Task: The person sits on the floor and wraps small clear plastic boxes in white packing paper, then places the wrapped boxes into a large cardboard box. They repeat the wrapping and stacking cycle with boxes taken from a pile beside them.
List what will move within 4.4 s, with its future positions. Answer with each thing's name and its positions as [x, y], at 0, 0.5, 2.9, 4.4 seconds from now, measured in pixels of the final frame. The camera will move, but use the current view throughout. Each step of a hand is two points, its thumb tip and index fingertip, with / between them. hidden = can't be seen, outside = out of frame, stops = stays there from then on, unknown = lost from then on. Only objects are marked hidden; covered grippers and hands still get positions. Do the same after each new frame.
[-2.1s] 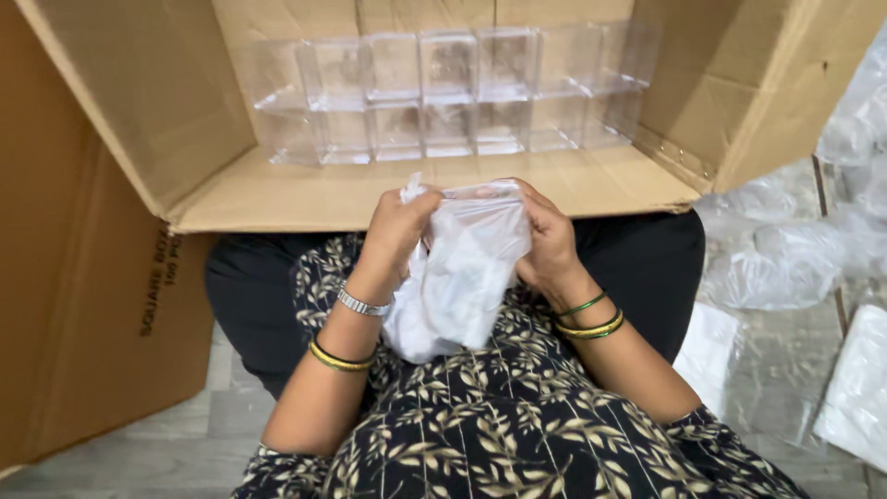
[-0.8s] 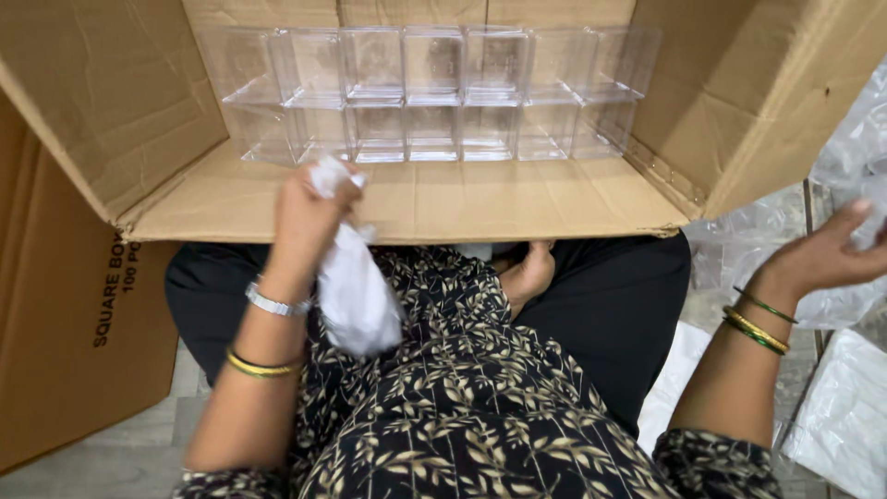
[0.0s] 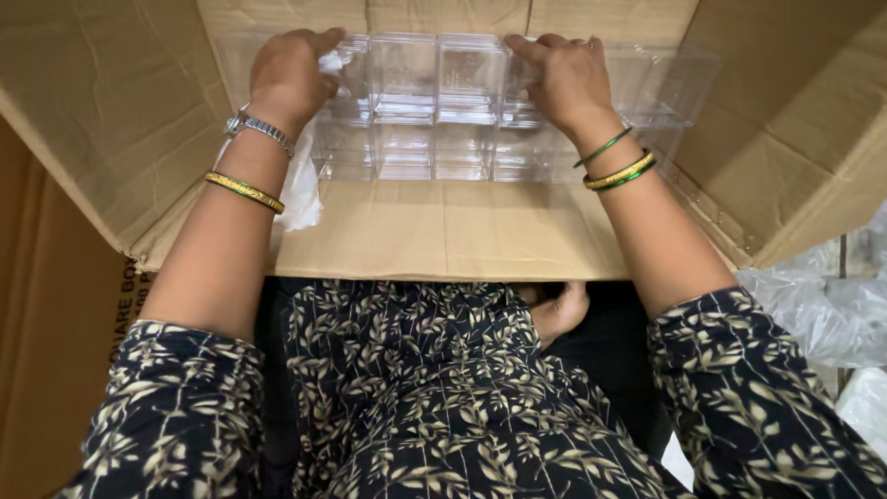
bunch of white plastic bags: [299, 173] [192, 106] [116, 169] [197, 218]
row of clear plastic boxes: [437, 79] [437, 80] [449, 97] [437, 186]
left hand: [332, 83]/[341, 38] [342, 84]/[371, 25] [339, 145]/[327, 90] [173, 114]/[158, 110]
right hand: [525, 93]/[513, 42] [519, 101]/[497, 39] [594, 132]/[619, 101] [571, 189]/[576, 171]

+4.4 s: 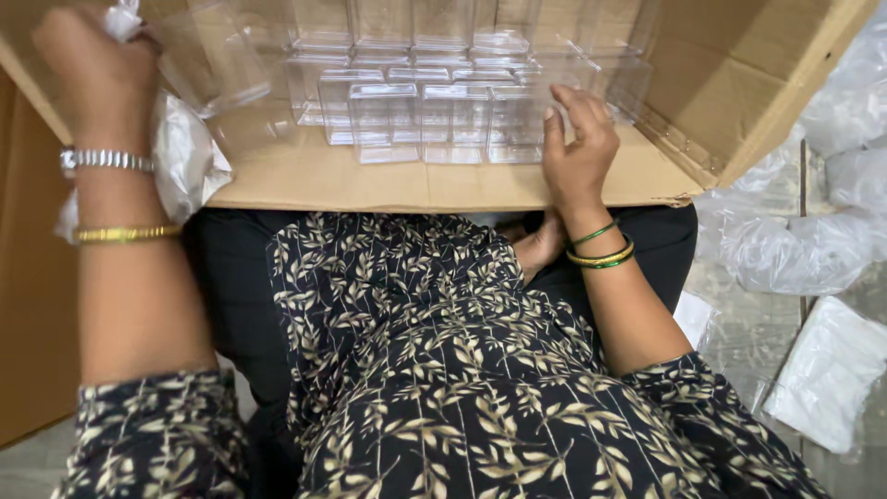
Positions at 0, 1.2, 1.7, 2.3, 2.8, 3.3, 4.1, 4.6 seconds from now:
bunch of white plastic bags: [177, 152] [253, 231] [377, 312] [417, 310] [421, 298] [420, 310] [412, 319] [406, 320]
clear plastic box: [518, 125] [505, 188] [465, 191] [520, 196] [486, 203] [468, 216] [477, 227] [458, 205]
left hand: [148, 39]/[132, 33] [263, 156]/[255, 132] [408, 187]/[411, 196] [438, 185]/[475, 197] [434, 187]/[459, 168] [451, 190]/[428, 140] [409, 213]/[431, 142] [456, 217]/[447, 156]
right hand: [549, 108]/[553, 87] [526, 181]/[528, 153] [515, 180]/[520, 143] [521, 201]/[531, 153] [511, 200]/[525, 149] [504, 247]/[524, 170] [486, 290]/[487, 220] [465, 278]/[507, 135]

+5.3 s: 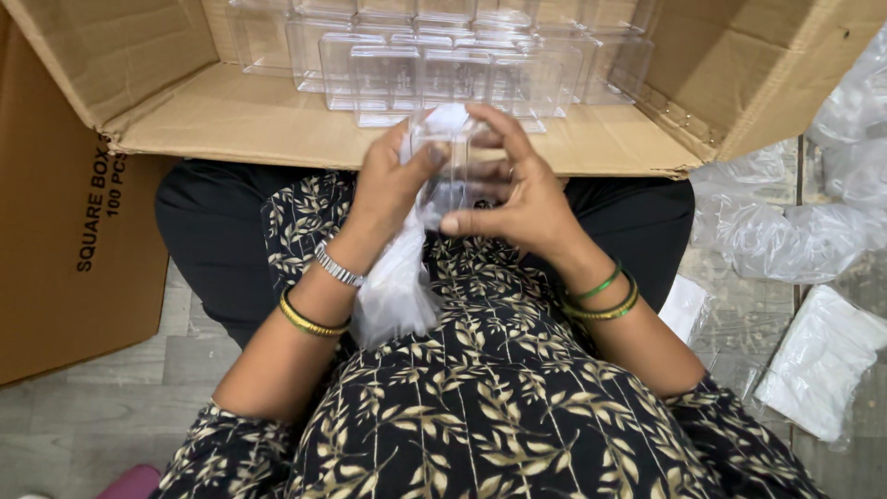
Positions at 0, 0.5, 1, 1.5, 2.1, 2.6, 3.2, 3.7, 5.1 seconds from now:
bunch of white plastic bags: [396, 277] [245, 120] [257, 96] [212, 104] [114, 114] [403, 173] [468, 204] [459, 236] [394, 246]
clear plastic box: [455, 173] [446, 40] outside [476, 12] [523, 109] [556, 130] stops
clear plastic box: [263, 39] [258, 28] [267, 10] [265, 17] [335, 103] [476, 130] [473, 127] stops
left hand: [446, 151]/[439, 113] [248, 19]/[214, 9] outside outside [356, 90]/[319, 52] [497, 82]/[490, 18] [425, 143]/[426, 72] [457, 171]/[447, 126] [401, 190]/[405, 180]
right hand: [451, 227]/[477, 105] [465, 152]/[528, 74] [461, 148]/[528, 70] [464, 148]/[529, 68] [469, 146]/[536, 65] [551, 122]/[562, 103] [503, 155]/[506, 146] [491, 163]/[489, 141] [556, 247]/[551, 222]

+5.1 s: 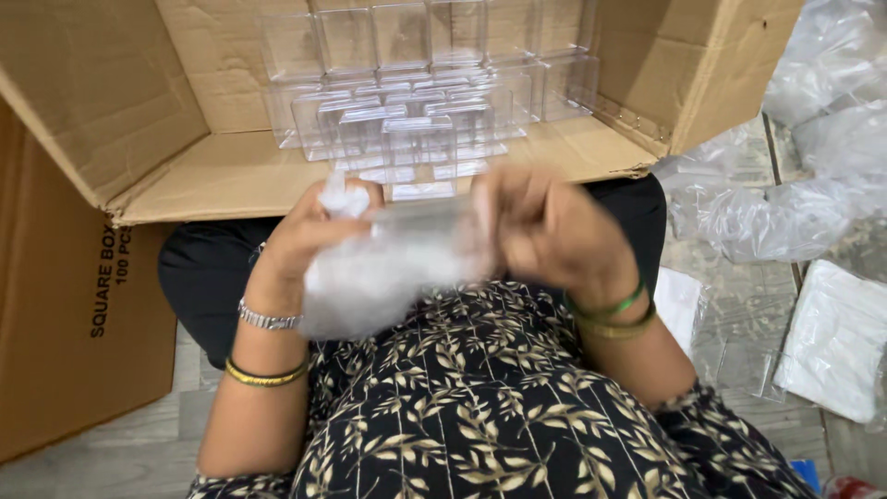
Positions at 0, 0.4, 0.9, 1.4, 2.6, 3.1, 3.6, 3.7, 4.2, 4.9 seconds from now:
bunch of white plastic bags: [363, 274] [385, 258] [402, 271] [421, 251] [417, 232] [419, 254] [408, 229] [409, 233] [427, 258] [427, 256]
clear plastic box: [478, 139] [478, 139] [478, 139] [478, 139] [478, 139] [478, 139] [478, 139] [423, 142] [472, 187] [639, 226]
clear plastic box: [420, 159] [420, 159] [458, 197] [609, 238] [688, 219] [688, 219] [688, 219] [688, 219] [688, 219] hidden
thin translucent plastic bag: [423, 243] [393, 119] [430, 156] [600, 238] [688, 219] [688, 219] [688, 219] [688, 219] [688, 219] hidden
thin translucent plastic bag: hidden hidden hidden hidden [418, 196] [421, 218] [446, 177] [442, 182] [521, 213] [634, 227]
left hand: [362, 223]/[367, 213] [375, 150]/[375, 141] [402, 183]/[408, 194] [456, 210]/[442, 185] [398, 185]/[382, 162] [399, 185]/[400, 186] [403, 150]/[396, 147] [399, 150]/[396, 132] [438, 172]/[448, 175] [457, 188]/[443, 183]
right hand: [493, 252]/[489, 230] [464, 140]/[453, 116] [504, 169]/[465, 147] [625, 221]/[621, 202] [472, 184]/[467, 175] [460, 194]/[462, 231] [483, 135]/[485, 111] [473, 132]/[464, 103] [520, 153]/[514, 114] [681, 198]/[675, 216]

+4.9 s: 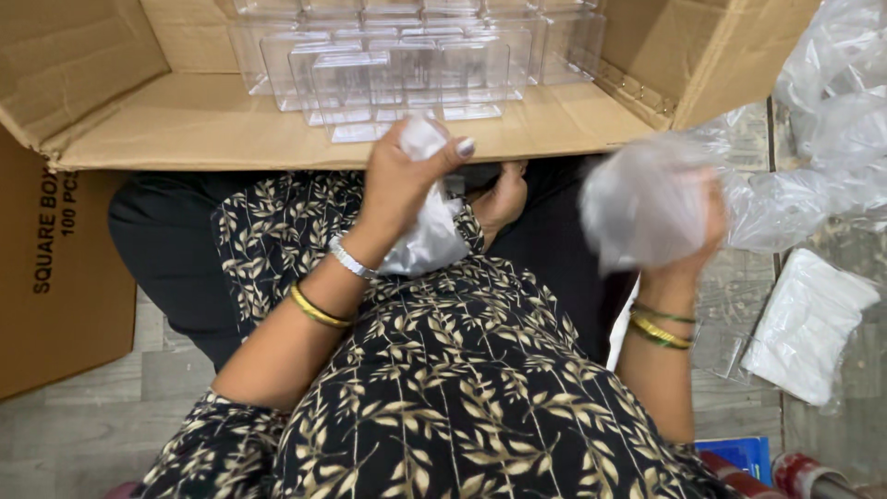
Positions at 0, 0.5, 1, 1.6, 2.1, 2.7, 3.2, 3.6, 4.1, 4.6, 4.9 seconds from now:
bunch of white plastic bags: [427, 222] [448, 188] [455, 199] [426, 223] [404, 228] [363, 202] [390, 230] [395, 243] [411, 196] [422, 190] [425, 185]
clear plastic box: [651, 205] [709, 194] [719, 177] [719, 177] [719, 177] [719, 177] [719, 177] [719, 177] hidden hidden hidden
thin translucent plastic bag: [644, 205] [708, 183] [718, 177] [718, 177] [718, 177] [718, 177] [718, 177] [718, 177] hidden hidden hidden
clear plastic box: [358, 100] [358, 100] [358, 100] [358, 100] [358, 100] [367, 106] [412, 149] [513, 249] [737, 204] [737, 184] [737, 184]
thin translucent plastic bag: hidden hidden hidden [445, 190] [411, 188] [372, 129] [409, 160] [506, 249] [734, 197] [737, 184] [737, 184]
left hand: [464, 151]/[449, 143] [398, 102]/[431, 69] [418, 120]/[454, 94] [424, 167]/[405, 159] [348, 133]/[364, 141] [330, 85]/[326, 89] [361, 115]/[380, 121] [433, 157]/[433, 171] [394, 115]/[407, 82] [392, 112]/[406, 89] [368, 110]/[397, 85]
right hand: [694, 178]/[685, 197] [683, 207]/[731, 203] [493, 172]/[502, 163] [462, 149]/[471, 142] [447, 116]/[435, 140] [411, 84]/[401, 63] [458, 100]/[422, 96] [528, 199]/[500, 210] [732, 198]/[757, 202] [661, 96]/[667, 99] [429, 140]/[430, 133]

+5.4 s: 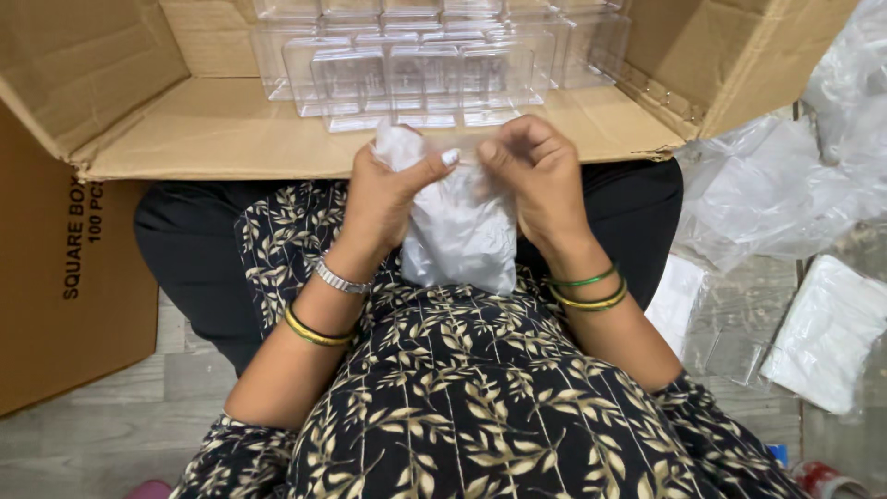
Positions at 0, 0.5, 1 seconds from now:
bunch of white plastic bags: [455, 229] [469, 221] [445, 205]
thin translucent plastic bag: [466, 173] [484, 176] [494, 109]
left hand: [446, 159]/[427, 145] [463, 146]/[461, 141] [453, 90]/[449, 75]
right hand: [489, 150]/[493, 137] [524, 129]/[518, 156] [542, 71]/[538, 31]

